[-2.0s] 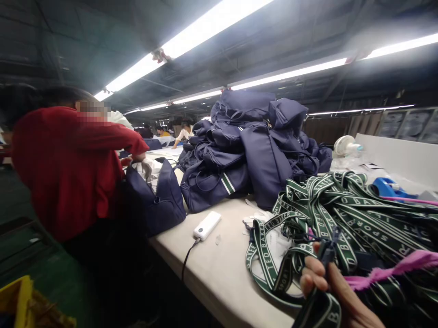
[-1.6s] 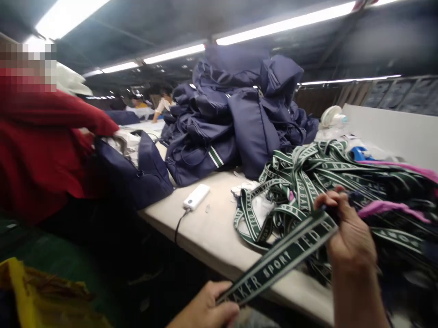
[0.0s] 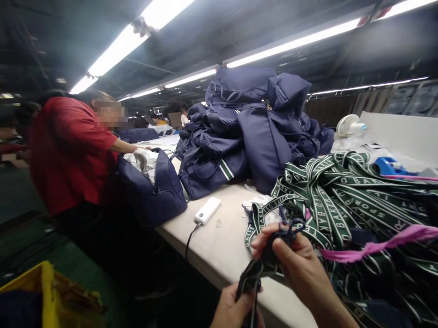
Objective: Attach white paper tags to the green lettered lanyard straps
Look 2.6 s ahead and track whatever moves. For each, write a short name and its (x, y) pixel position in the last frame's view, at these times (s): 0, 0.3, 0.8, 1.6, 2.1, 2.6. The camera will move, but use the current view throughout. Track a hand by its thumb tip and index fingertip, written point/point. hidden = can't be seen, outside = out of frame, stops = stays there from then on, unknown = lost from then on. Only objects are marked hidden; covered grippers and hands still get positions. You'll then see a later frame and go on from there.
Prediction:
green lettered strap with navy clips: (259, 269) (224, 278) (225, 279) (230, 267) (229, 273) (231, 269)
left hand: (252, 284)/(262, 294) (223, 255)/(226, 248) (221, 261)/(229, 258) (228, 264)/(232, 253) (229, 249)/(231, 247) (227, 253)/(237, 253)
right hand: (273, 243)/(263, 237) outside outside (226, 319)/(238, 250) (224, 304)/(227, 283) (225, 301)/(227, 283)

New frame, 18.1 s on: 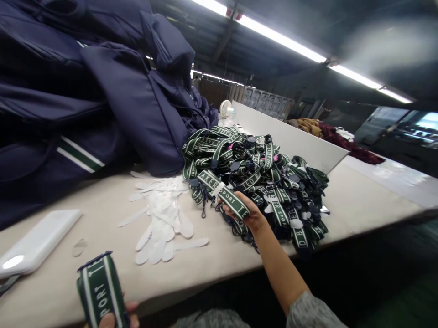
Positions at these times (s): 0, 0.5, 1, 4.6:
folded green strap with white tag: (224, 194) (359, 133) (304, 167) hidden
right hand: (228, 193)/(217, 202) (358, 147)/(360, 134) (298, 156)/(291, 154) outside

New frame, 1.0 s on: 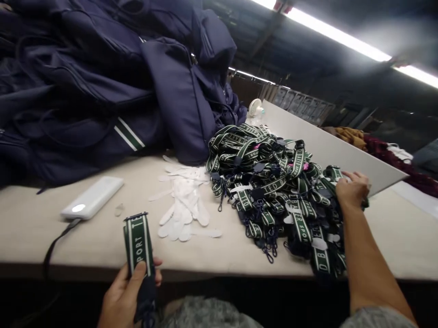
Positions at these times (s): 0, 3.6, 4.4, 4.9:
green lettered strap with navy clips: (140, 255) hidden outside outside
white paper tag: hidden (172, 320) (180, 304) (179, 310)
left hand: (147, 262)/(151, 261) (175, 321)/(172, 324) (176, 303)/(177, 296) (175, 299)/(179, 296)
right hand: (340, 169)/(331, 165) (165, 324)/outside (180, 297)/(182, 306) (177, 305)/(178, 315)

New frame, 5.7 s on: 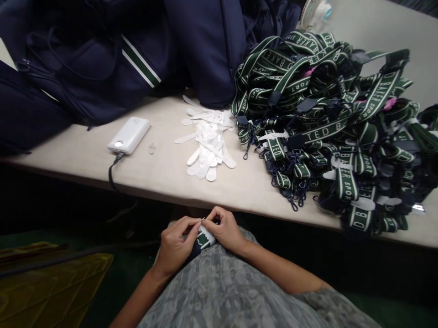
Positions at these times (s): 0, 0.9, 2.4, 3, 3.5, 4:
green lettered strap with navy clips: (202, 240) (202, 241) (203, 241) (197, 245) (194, 219) (201, 170)
white paper tag: (207, 232) (209, 231) (204, 229) (201, 231) (186, 205) (201, 183)
left hand: (199, 226)/(202, 225) (204, 226)/(200, 228) (196, 233)/(204, 229) (204, 223)/(197, 230) (182, 201)/(178, 204) (193, 185)/(194, 186)
right hand: (203, 222)/(209, 225) (208, 222)/(209, 228) (200, 228)/(202, 227) (199, 227)/(202, 229) (192, 203)/(195, 207) (199, 186)/(203, 197)

